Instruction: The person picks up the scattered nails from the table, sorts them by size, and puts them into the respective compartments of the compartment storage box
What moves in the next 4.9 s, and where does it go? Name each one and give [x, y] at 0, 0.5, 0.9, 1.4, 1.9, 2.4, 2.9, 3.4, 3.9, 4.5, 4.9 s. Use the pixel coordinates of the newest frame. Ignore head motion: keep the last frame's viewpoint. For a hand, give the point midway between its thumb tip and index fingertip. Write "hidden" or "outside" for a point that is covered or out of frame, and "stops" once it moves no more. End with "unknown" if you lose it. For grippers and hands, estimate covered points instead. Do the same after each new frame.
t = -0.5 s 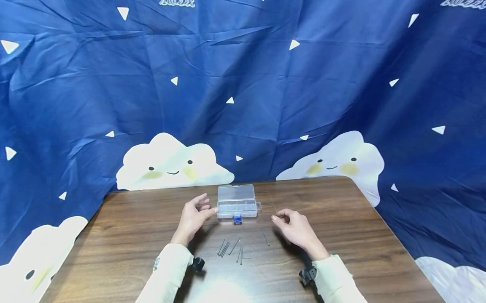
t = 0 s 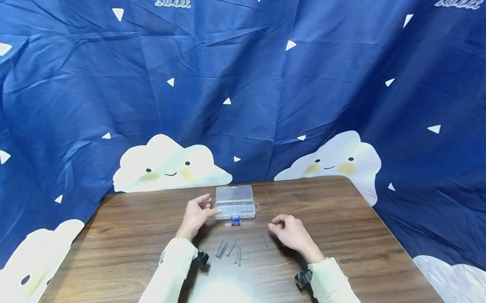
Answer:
long metal nail: [264, 240] [264, 240] [264, 240] [262, 239] [259, 238] [258, 239] [254, 232] [250, 224] [241, 211] [232, 202] [230, 203]
left hand: [221, 202] [226, 204] [227, 206] stops
right hand: [275, 224] [274, 231] [271, 236] [271, 242] [270, 245] [270, 243] [267, 232] [263, 220] [256, 209] [247, 201] [244, 202]

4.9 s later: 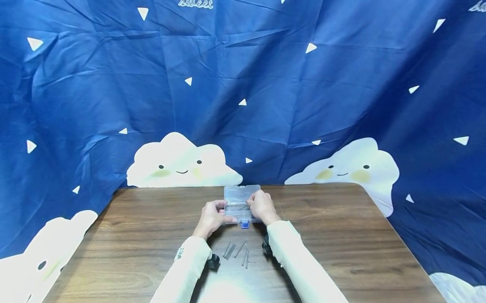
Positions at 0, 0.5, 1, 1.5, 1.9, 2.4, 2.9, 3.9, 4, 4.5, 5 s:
short metal nail: [251, 262] [251, 262] [251, 262] [251, 262] [251, 262] [251, 262] [250, 254] [247, 239] [246, 235] [241, 222] [237, 213]
right hand: [254, 204] [253, 203] [254, 207] [256, 220] [257, 231] [258, 252] [261, 263] [257, 237] [256, 234] [252, 224] [247, 214]

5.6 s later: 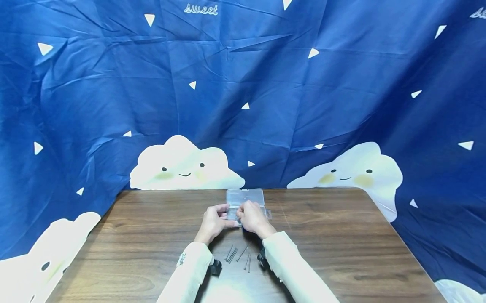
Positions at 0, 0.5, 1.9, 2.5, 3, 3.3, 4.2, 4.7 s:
long metal nail: [246, 262] [246, 262] hidden [246, 261] [246, 261] [243, 263] [242, 250] [245, 238]
right hand: [245, 216] [242, 214] [250, 256] [250, 261] [250, 258] [252, 253] [255, 247] [256, 236]

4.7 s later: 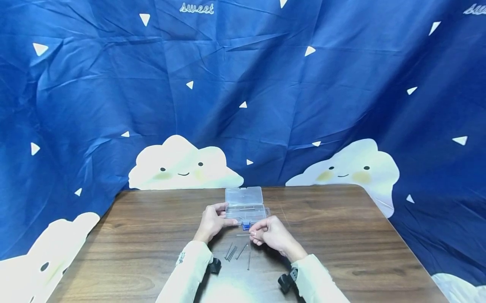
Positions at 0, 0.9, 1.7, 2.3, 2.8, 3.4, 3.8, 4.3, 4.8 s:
long metal nail: [244, 236] [244, 209] [243, 207] [242, 208] hidden hidden hidden hidden hidden
right hand: [256, 234] [258, 210] [257, 208] [256, 208] [257, 218] [254, 241] [253, 260] [253, 260] [255, 251]

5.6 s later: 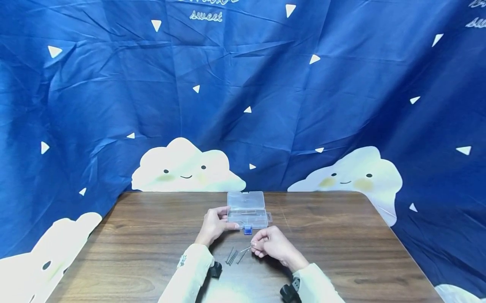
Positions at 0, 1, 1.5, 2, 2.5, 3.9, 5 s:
long metal nail: [246, 249] [246, 215] [246, 211] [243, 211] [243, 212] hidden hidden
right hand: [256, 245] [260, 212] [260, 209] [257, 209] [257, 209] [258, 245] [260, 242]

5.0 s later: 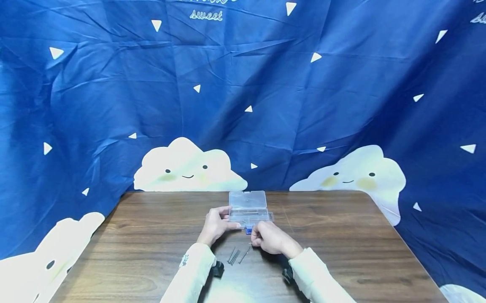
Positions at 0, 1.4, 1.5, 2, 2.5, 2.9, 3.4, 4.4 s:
short metal nail: [251, 247] [243, 217] [244, 217] [243, 217] hidden hidden hidden hidden
right hand: [261, 241] [251, 216] [251, 216] [252, 216] [254, 224] [257, 232] [256, 245] [261, 239]

